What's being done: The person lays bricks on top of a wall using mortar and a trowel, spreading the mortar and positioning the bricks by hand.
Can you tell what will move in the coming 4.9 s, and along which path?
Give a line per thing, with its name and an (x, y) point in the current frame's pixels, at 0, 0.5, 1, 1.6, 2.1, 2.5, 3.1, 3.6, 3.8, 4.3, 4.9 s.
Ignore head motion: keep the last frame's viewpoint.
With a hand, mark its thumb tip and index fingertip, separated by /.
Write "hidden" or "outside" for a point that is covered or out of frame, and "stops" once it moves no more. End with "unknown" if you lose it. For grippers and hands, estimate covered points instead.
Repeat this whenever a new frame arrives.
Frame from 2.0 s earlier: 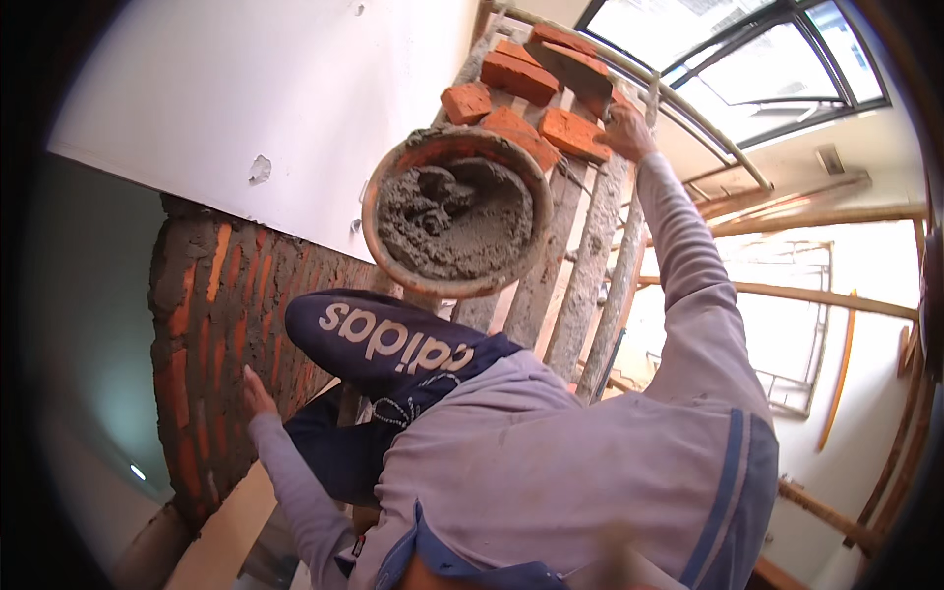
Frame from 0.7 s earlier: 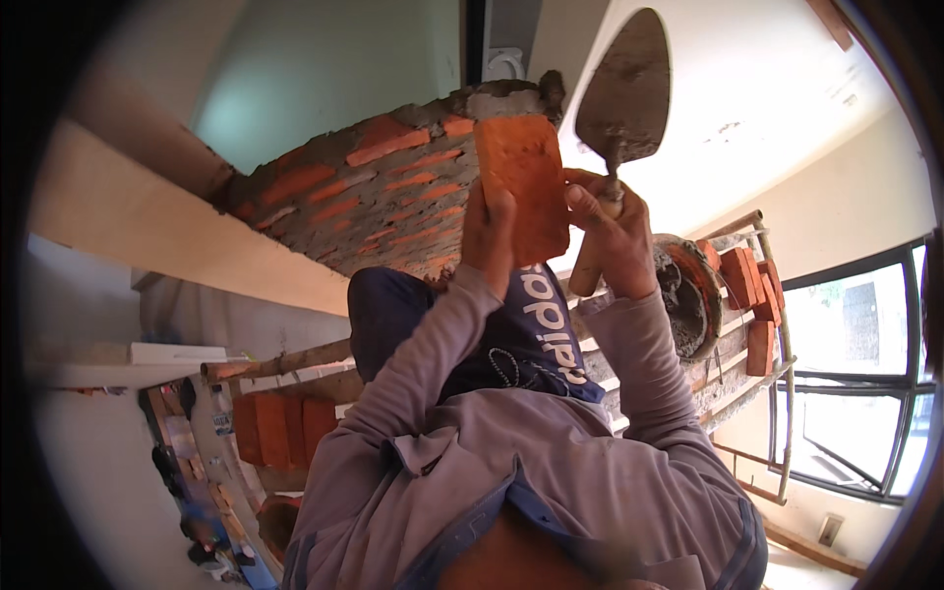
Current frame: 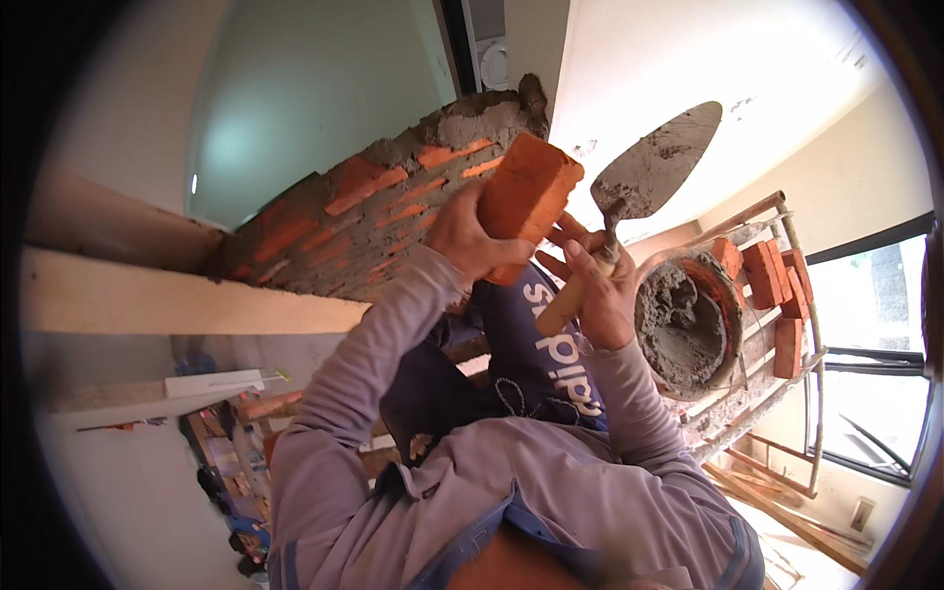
steel trowel with wooden handle: (639, 180) (669, 237) (672, 229) (534, 80) (477, 57) (480, 76) (497, 72) (592, 164) (590, 155) (610, 103) (489, 68)
red clay brick: (524, 201) (469, 102) (485, 104) (479, 102) (481, 100) (483, 103) (483, 105) (495, 100) (497, 97) (508, 98) (487, 102)
left hand: (533, 245)/(502, 190) (454, 130)/(450, 78) (472, 129)/(467, 79) (456, 134)/(437, 91) (458, 129)/(443, 86) (455, 131)/(446, 91) (463, 128)/(446, 87) (478, 121)/(468, 85) (482, 124)/(482, 91) (489, 127)/(487, 88) (494, 120)/(487, 94)
right hand: (576, 243)/(582, 251) (617, 288)/(620, 299) (625, 277)/(626, 293) (569, 155)/(575, 142) (490, 92)/(494, 87) (506, 83)/(497, 77) (530, 84)/(537, 82) (633, 213)/(632, 198) (625, 200)/(629, 189) (655, 160)/(655, 153) (515, 50)/(511, 45)

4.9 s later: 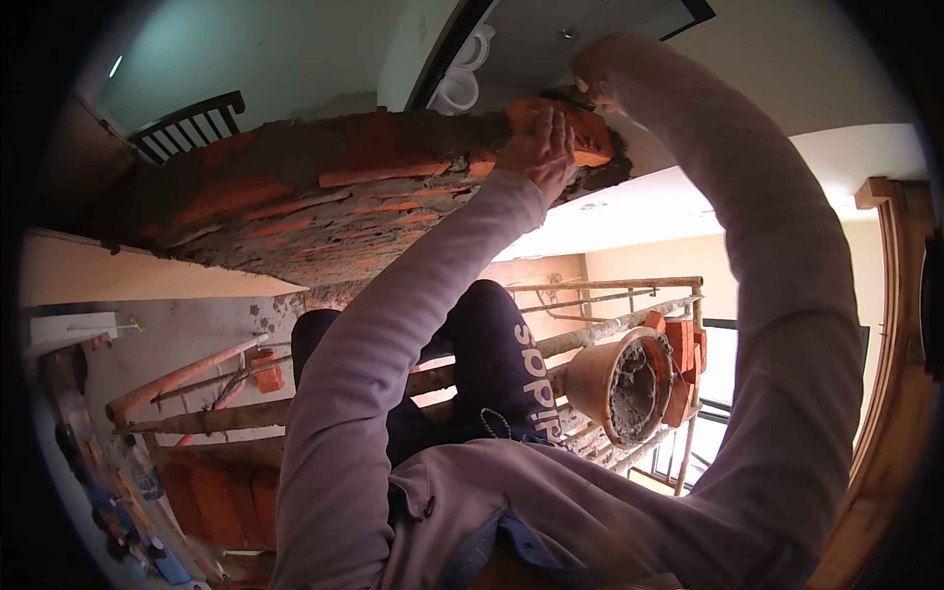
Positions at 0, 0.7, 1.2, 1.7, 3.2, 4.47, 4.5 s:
steel trowel with wooden handle: (568, 93) (616, 63) (676, 385) (639, 391) (682, 156) (597, 96) (602, 93)
red clay brick: (561, 131) (562, 133) (574, 118) stops
left hand: (557, 154)/(563, 122) (528, 164)/(558, 131) (483, 122)/(517, 96) (476, 115)/(515, 85) (498, 153)/(533, 115) (513, 113)/(527, 98) (517, 115)/(532, 100)
right hand: (609, 97)/(604, 87) (706, 130)/(710, 113) (705, 414)/(707, 404) (656, 413)/(652, 419) (721, 234)/(699, 222) (617, 152)/(620, 136) (620, 150)/(624, 135)

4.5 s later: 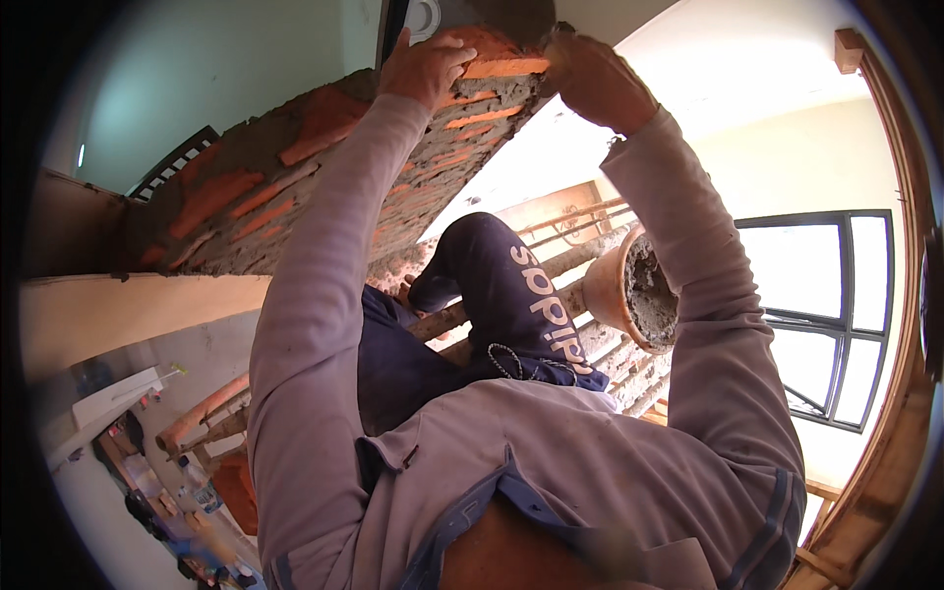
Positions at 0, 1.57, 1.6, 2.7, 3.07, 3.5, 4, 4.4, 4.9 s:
steel trowel with wooden handle: (519, 19) (674, 295) (678, 297) (652, 292) (647, 254) (474, 50) (441, 127) (465, 126) (705, 276)
left hand: (455, 66)/(465, 49) (600, 272)/(596, 276) (600, 274)/(596, 278) (575, 272)/(566, 270) (304, 302)/(289, 287) (290, 366)/(272, 357) (293, 370)/(272, 358) (292, 374)/(273, 361) (262, 331)/(249, 318)
right hand: (555, 64)/(554, 50) (709, 332)/(710, 327) (712, 333)/(710, 327) (662, 345)/(655, 345) (678, 317)/(668, 290) (548, 108)/(531, 83) (507, 175)/(506, 159) (516, 182)/(523, 175) (745, 296)/(745, 298)

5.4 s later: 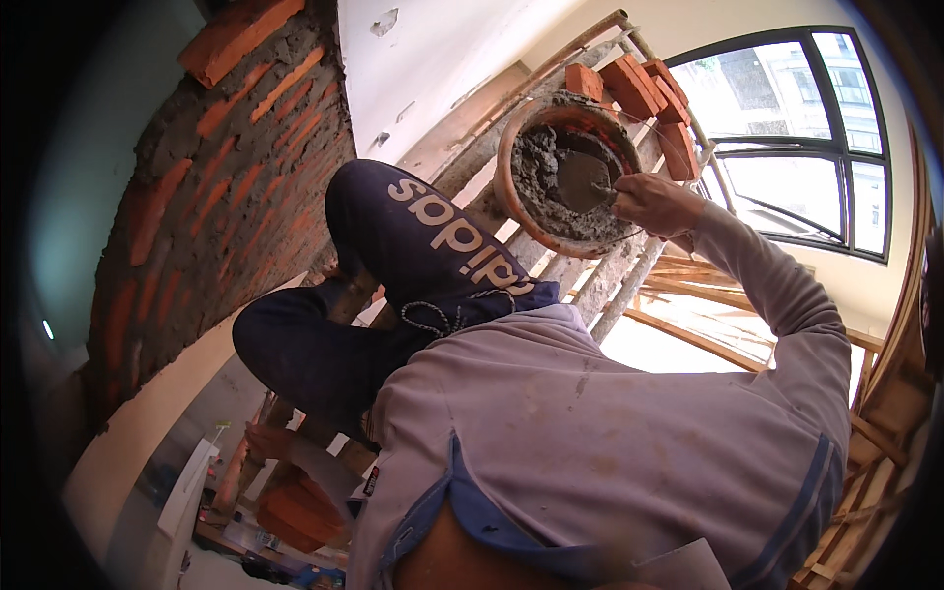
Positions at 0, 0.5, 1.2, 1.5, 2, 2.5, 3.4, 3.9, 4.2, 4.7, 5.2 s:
steel trowel with wooden handle: (584, 181) (601, 192) (209, 103) (164, 118) (225, 146) (610, 95) (594, 184) (596, 192) (578, 199) (590, 178) (194, 153)
left hand: (251, 421)/(244, 417) (245, 407)/(234, 403) (240, 392)/(236, 393) (244, 385)/(237, 387) (247, 392)/(240, 393) (250, 386)/(247, 386) (235, 385)/(236, 386) (237, 385)/(239, 384) (235, 386)/(234, 385) (237, 383)/(234, 384) (256, 389)/(251, 392)
right hand: (615, 205)/(628, 207) (623, 230)/(630, 243) (325, 103)/(320, 93) (241, 107)/(216, 101) (294, 151)/(289, 136) (687, 127)/(682, 114) (629, 193)/(642, 199) (615, 212)/(629, 216) (593, 215)/(608, 228) (627, 237)/(624, 238) (300, 154)/(292, 134)

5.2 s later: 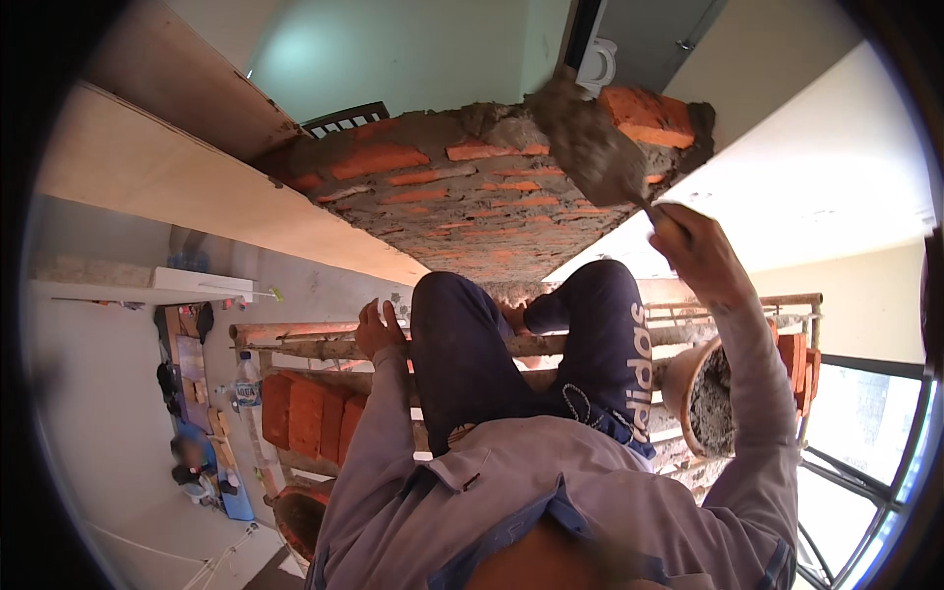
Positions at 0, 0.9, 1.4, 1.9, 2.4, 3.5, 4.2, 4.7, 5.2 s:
steel trowel with wooden handle: (602, 156) (564, 184) (780, 381) (750, 395) (720, 428) (504, 117) (440, 170) (530, 168) (829, 399)
orange mortar bucket: (704, 397) (704, 397) (704, 397) (717, 387) (714, 413) (715, 392) stops
left hand: (387, 303)/(377, 300) (391, 303)/(380, 296) (522, 236)/(521, 215) (686, 359)/(679, 351) (688, 426)/(687, 408) (445, 293)/(442, 276) (377, 319)/(367, 310) (372, 319)/(361, 313) (364, 297)/(345, 289)
right hand: (657, 241)/(657, 223) (599, 247)/(605, 229) (792, 421)/(794, 416) (758, 429)/(759, 431) (711, 464)/(707, 475) (577, 182)/(571, 166) (481, 228)/(484, 203) (567, 235)/(572, 220) (762, 451)/(780, 447)

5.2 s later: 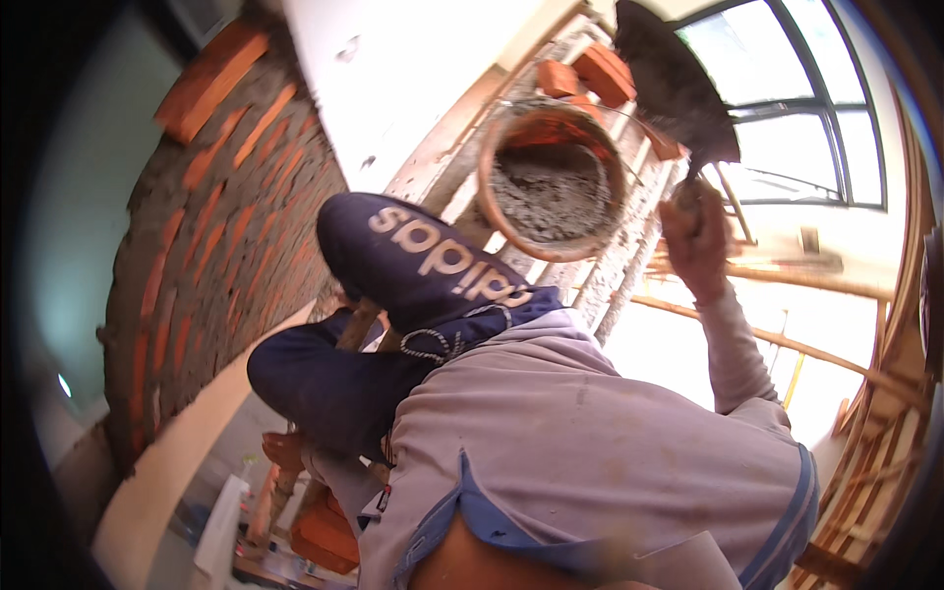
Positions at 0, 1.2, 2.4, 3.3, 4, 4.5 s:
steel trowel with wooden handle: (683, 100) (712, 120) (202, 376) (320, 142) (61, 201) (92, 210)
red clay brick: (584, 108) (668, 147) hidden (149, 215) (154, 201) (160, 193)
left hand: (274, 420)/(260, 431) (443, 255)/(433, 224) (237, 392)/(243, 356) (141, 271)/(107, 214) (149, 285)/(101, 263) (149, 279)/(100, 252)
right hand: (658, 209)/(673, 190) (682, 173)/(679, 153) (308, 401)/(297, 386) (406, 248)/(388, 229) (101, 230)/(96, 203) (145, 183)/(131, 176)

